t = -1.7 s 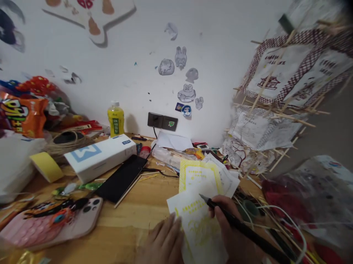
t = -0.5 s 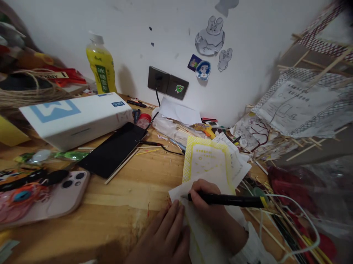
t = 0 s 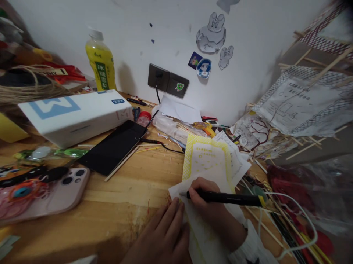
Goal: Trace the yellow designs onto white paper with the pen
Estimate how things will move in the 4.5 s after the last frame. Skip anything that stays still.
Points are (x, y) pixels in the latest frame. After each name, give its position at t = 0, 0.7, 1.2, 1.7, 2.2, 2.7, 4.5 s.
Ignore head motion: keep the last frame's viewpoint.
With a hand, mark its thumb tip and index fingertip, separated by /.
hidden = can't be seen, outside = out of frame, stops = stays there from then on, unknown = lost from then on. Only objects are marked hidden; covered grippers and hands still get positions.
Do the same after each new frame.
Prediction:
black marker pen with yellow band: (225, 198) (226, 196) (224, 197) (224, 195) (225, 196) (224, 196) (263, 207)
white tracing sheet with partial yellow design: (206, 229) (206, 229) (206, 229) (206, 229) (206, 229) (206, 229) (203, 212)
left hand: (186, 244)/(185, 225) (187, 247)/(186, 227) (188, 251)/(187, 227) (186, 246)/(187, 226) (187, 248)/(186, 226) (184, 247)/(186, 225) (164, 241)/(180, 207)
right hand: (190, 189)/(193, 199) (191, 189)/(195, 199) (189, 191)/(193, 201) (192, 189)/(196, 199) (191, 188)/(194, 199) (192, 189)/(194, 199) (227, 172)/(221, 176)

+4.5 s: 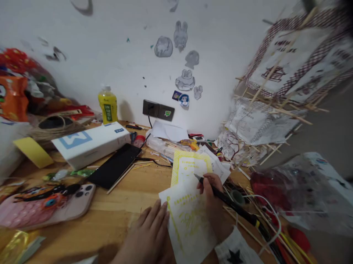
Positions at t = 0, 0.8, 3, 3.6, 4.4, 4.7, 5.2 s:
black marker pen with yellow band: (232, 205) (225, 210) (210, 219) (200, 225) (204, 201) stops
white tracing sheet with partial yellow design: (189, 218) (177, 205) hidden (157, 242) (159, 250) (159, 253) (159, 253)
left hand: (156, 248)/(170, 215) (210, 263)/(218, 243) unknown
right hand: (204, 179)/(201, 183) (216, 188)/(215, 178) (191, 203)/(185, 193) (185, 207)/(178, 196) (182, 201)/(187, 213) (182, 202)/(184, 211) (182, 202)/(186, 213)

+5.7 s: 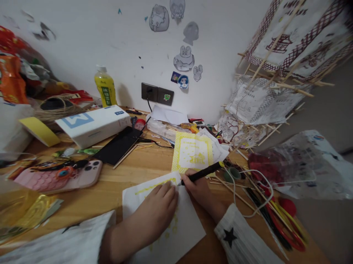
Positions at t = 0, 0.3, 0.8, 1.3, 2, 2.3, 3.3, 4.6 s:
white tracing sheet with partial yellow design: (162, 216) (162, 216) (159, 213) (158, 212) (158, 212) (158, 212) (157, 205) (156, 207)
left hand: (170, 204)/(176, 197) (169, 205)/(177, 195) (167, 199)/(173, 193) (170, 200)/(174, 193) (168, 201)/(175, 194) (171, 202)/(175, 194) (171, 212)/(176, 192) (171, 211)/(175, 191)

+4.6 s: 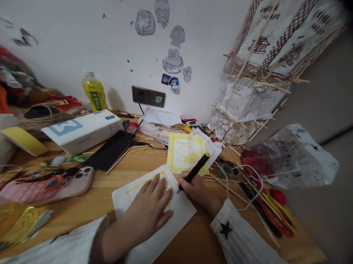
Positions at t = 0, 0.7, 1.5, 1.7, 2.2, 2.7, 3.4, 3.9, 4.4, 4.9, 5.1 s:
black marker pen with yellow band: (194, 172) (194, 174) (197, 173) (196, 174) (196, 172) (195, 173) (206, 167) (200, 169) (197, 173) stops
white tracing sheet with partial yellow design: (152, 209) (152, 209) (148, 203) (148, 204) (148, 204) (148, 204) (156, 209) (159, 216) stops
left hand: (167, 211)/(171, 192) (168, 212)/(171, 193) (168, 201)/(173, 200) (170, 208)/(173, 203) (168, 207)/(174, 202) (169, 206)/(174, 202) (173, 214)/(178, 219) (170, 219)/(174, 207) stops
right hand: (178, 180)/(184, 186) (180, 183)/(182, 189) (181, 179)/(184, 185) (179, 180)/(182, 185) (180, 179)/(184, 186) (180, 181)/(184, 187) (186, 169)/(185, 174) (182, 173)/(186, 180) (179, 176)/(182, 182) stops

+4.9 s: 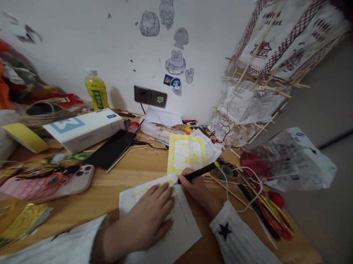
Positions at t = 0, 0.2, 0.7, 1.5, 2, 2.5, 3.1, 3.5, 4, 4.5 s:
black marker pen with yellow band: (197, 173) (197, 173) (197, 172) (196, 172) (196, 172) (195, 172) (194, 173) (206, 170) (203, 174) (202, 176)
white tracing sheet with partial yellow design: (159, 216) (159, 216) (159, 216) (159, 216) (159, 216) (159, 216) (159, 216) (151, 212) (156, 213) (151, 210)
left hand: (169, 220)/(174, 206) (169, 220)/(174, 205) (169, 219)/(174, 206) (169, 219)/(174, 206) (169, 219)/(174, 206) (168, 219)/(174, 204) (168, 220)/(173, 204) (166, 204)/(168, 192) (168, 210)/(174, 195) (165, 203)/(170, 190)
right hand: (180, 176)/(184, 183) (180, 176)/(185, 183) (181, 177)/(186, 183) (181, 178)/(186, 184) (181, 178)/(185, 185) (180, 179)/(184, 186) (179, 181)/(183, 187) (186, 170)/(185, 172) (183, 176)/(187, 183) (181, 177)/(186, 184)

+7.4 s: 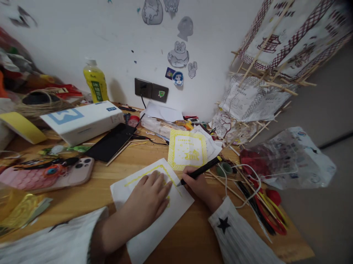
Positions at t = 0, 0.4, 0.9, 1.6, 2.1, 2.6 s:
white tracing sheet with partial yellow design: (151, 205) (151, 205) (144, 200) stops
left hand: (165, 199)/(170, 185) (165, 199)/(170, 185) (163, 197)/(169, 192) (166, 201)/(172, 195) (166, 201)/(172, 195) (167, 202)/(175, 193)

